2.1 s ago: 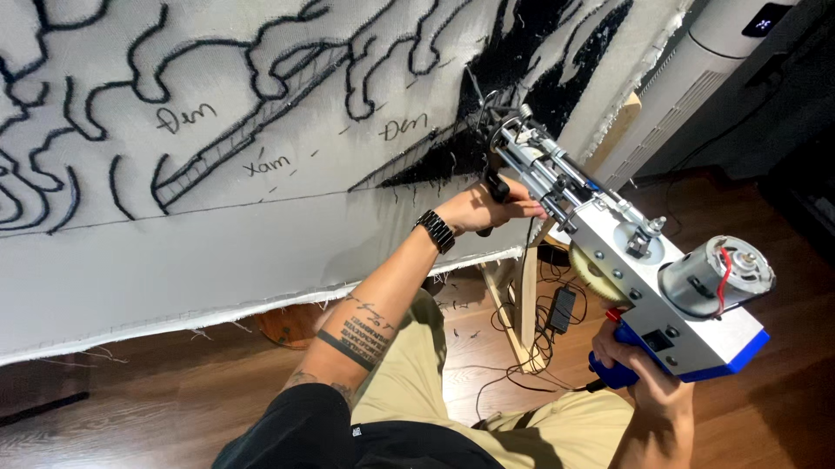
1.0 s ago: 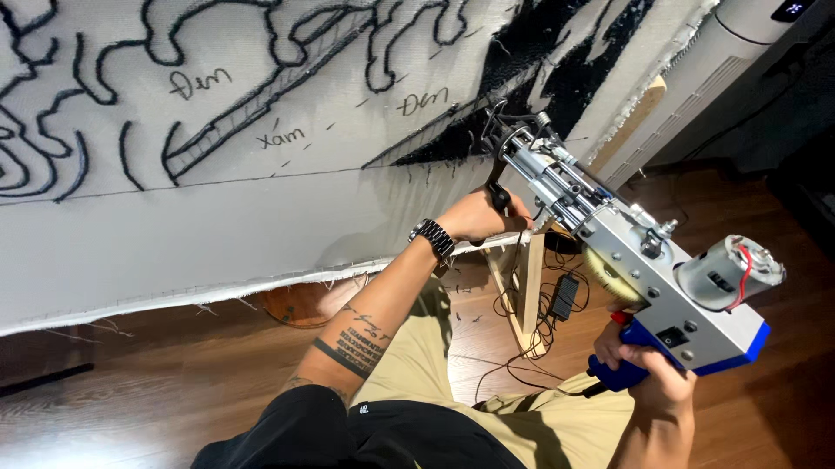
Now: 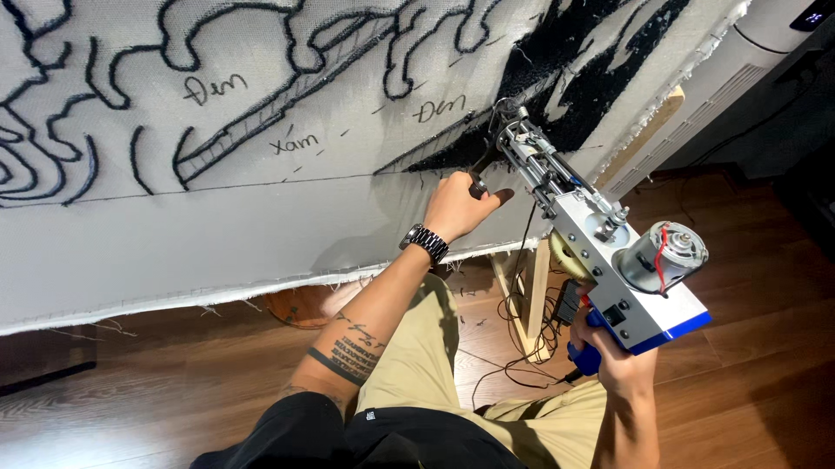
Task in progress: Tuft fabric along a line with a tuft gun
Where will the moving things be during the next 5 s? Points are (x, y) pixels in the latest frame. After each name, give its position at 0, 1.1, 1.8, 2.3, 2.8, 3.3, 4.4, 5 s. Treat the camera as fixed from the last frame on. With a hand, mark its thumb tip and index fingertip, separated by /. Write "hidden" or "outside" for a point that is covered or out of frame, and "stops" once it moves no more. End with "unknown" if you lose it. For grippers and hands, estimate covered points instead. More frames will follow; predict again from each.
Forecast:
silver and blue tufting gun: (595, 240) (600, 243) (593, 236) (589, 232) (578, 213) (573, 196) (571, 187) (578, 176)
left hand: (507, 195)/(476, 208) (505, 197)/(469, 205) (506, 193)/(469, 202) (504, 190)/(467, 200) (494, 175)/(456, 181) (463, 156)/(447, 149) (453, 138)/(439, 126) (456, 126)/(441, 112)
right hand: (588, 327)/(583, 299) (593, 327)/(590, 302) (581, 322)/(582, 292) (581, 318)/(581, 290) (567, 301)/(576, 277) (551, 269)/(552, 250) (553, 272)/(544, 253) (558, 256)/(552, 262)

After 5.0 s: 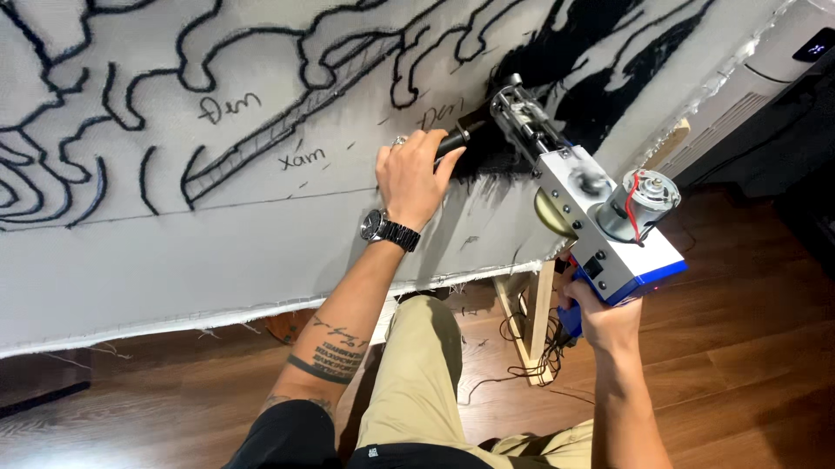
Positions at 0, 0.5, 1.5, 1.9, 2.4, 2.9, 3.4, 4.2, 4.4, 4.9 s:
silver and blue tufting gun: (583, 199) (591, 187) (638, 222) (674, 258) (657, 288) (642, 283) (602, 271) (590, 263) (587, 256) (574, 234)
left hand: (461, 149)/(446, 136) (464, 140)/(446, 128) (536, 198)/(532, 179) (577, 211)/(583, 216) (567, 254)/(562, 253) (533, 251)/(549, 246) (510, 217)/(471, 233) (506, 214)/(465, 224) (503, 210)/(462, 218) (487, 189)/(458, 205)
right hand: (565, 279)/(560, 285) (574, 274)/(569, 274) (615, 316)/(613, 317) (668, 351)/(662, 328) (663, 383)/(658, 351) (641, 379)/(634, 342) (596, 354)/(599, 325) (589, 350)/(588, 316) (581, 343)/(579, 311) (550, 311)/(556, 305)

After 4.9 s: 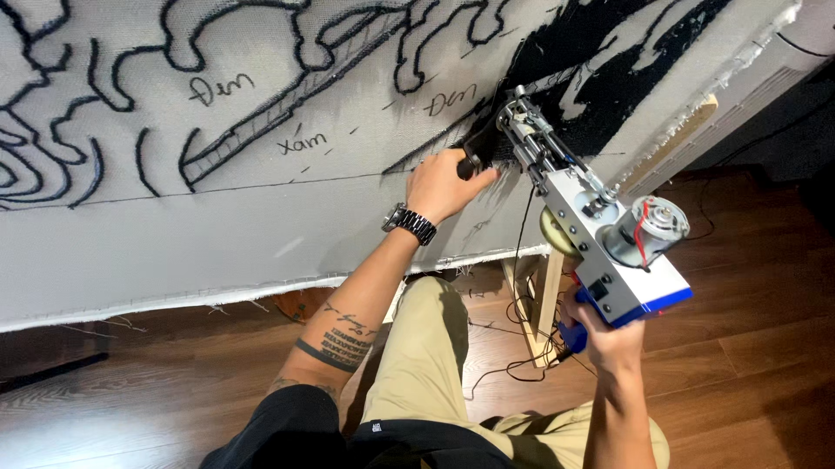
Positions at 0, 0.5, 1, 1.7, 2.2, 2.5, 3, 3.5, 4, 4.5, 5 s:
silver and blue tufting gun: (586, 219) (578, 209) (590, 196) (610, 177) (621, 163) (649, 217) (698, 276) (677, 279) (657, 273) (637, 278) (568, 272)
left hand: (495, 169)/(464, 186) (470, 152)/(456, 141) (472, 138)/(457, 129) (480, 120)/(462, 108) (491, 110)/(469, 95) (536, 162)/(522, 160) (592, 223)/(601, 218) (574, 247)/(581, 247) (542, 248)/(551, 245) (540, 246)/(535, 243) (474, 188)/(444, 205)
right hand: (557, 298)/(564, 292) (561, 294)/(557, 272) (569, 284)/(567, 261) (585, 270)/(582, 266) (595, 261)/(593, 271) (628, 315)/(631, 298) (679, 379)/(670, 357) (667, 387)/(666, 348) (658, 377)/(635, 329) (632, 377)/(616, 335) (549, 356)/(557, 335)

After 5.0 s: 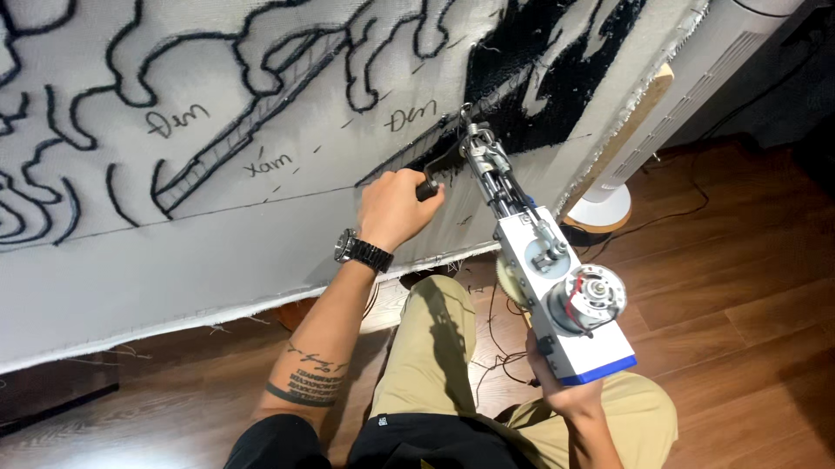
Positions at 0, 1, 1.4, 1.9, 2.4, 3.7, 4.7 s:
silver and blue tufting gun: (540, 261) (518, 260) (515, 258) (514, 247) (528, 217) (536, 197) (553, 174)
left hand: (441, 188)/(412, 207) (428, 188)/(407, 198) (430, 186)/(409, 198) (425, 177)/(407, 186) (424, 152)/(408, 166) (415, 137)/(416, 144) (420, 117)/(416, 126)
right hand: (531, 345)/(537, 324) (504, 358)/(505, 341) (503, 357)/(505, 337) (500, 349)/(505, 323) (513, 307)/(522, 283) (520, 280)/(514, 261) (534, 269)/(530, 245)

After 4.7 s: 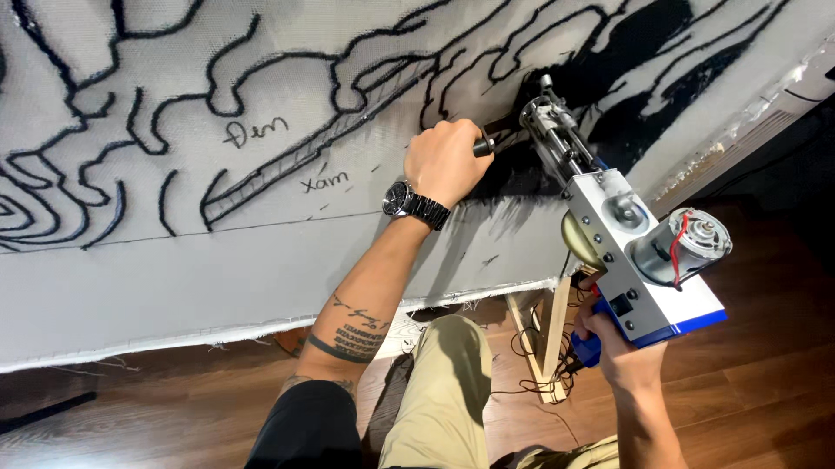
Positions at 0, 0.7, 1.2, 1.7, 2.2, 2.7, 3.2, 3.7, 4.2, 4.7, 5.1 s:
silver and blue tufting gun: (616, 223) (630, 227) (689, 297) (723, 338) (705, 360) (709, 343) (690, 337) (662, 327) (626, 312) (626, 322) (618, 313)
left hand: (478, 155)/(472, 162) (497, 154)/(477, 172) (592, 248)/(602, 243) (617, 291)/(627, 290) (608, 323)/(588, 328) (586, 295)/(589, 310) (574, 297)/(571, 310) (565, 283)/(534, 283) (523, 248)/(484, 257) (526, 257)/(486, 260) (519, 253)/(484, 257)
right hand: (589, 316)/(588, 292) (601, 312)/(600, 286) (689, 360)/(688, 373) (723, 423)/(704, 411) (717, 460)/(693, 417) (705, 447)/(677, 401) (697, 438)/(671, 390) (651, 418)/(648, 393) (609, 389)/(603, 369) (614, 406)/(612, 387) (603, 398)/(603, 366)

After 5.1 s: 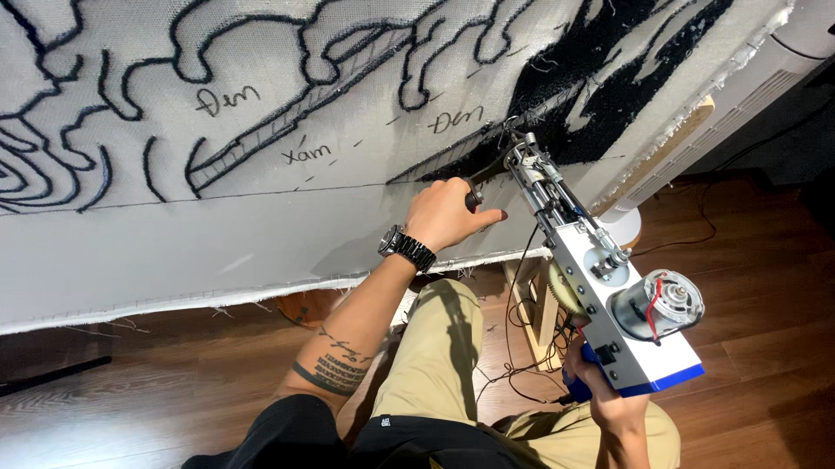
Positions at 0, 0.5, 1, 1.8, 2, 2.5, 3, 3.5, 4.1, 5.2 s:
silver and blue tufting gun: (596, 274) (594, 272) (593, 267) (584, 225) (587, 218) (582, 213) (584, 203) (594, 199) (609, 184) (679, 270)
left hand: (504, 215)/(469, 219) (500, 213)/(467, 217) (499, 210)/(465, 214) (491, 174)/(459, 178) (478, 156)/(456, 163) (477, 149)/(457, 153) (474, 145)/(458, 146) (477, 135)/(460, 136) (482, 124)/(464, 115) (549, 216)/(574, 193)
right hand: (576, 354)/(578, 325) (573, 352)/(574, 323) (570, 346)/(574, 318) (566, 313)/(570, 286) (569, 298)/(571, 277) (559, 293)/(555, 275) (565, 292)/(562, 270) (574, 288)/(572, 266) (587, 276)/(586, 259) (645, 347)/(648, 360)

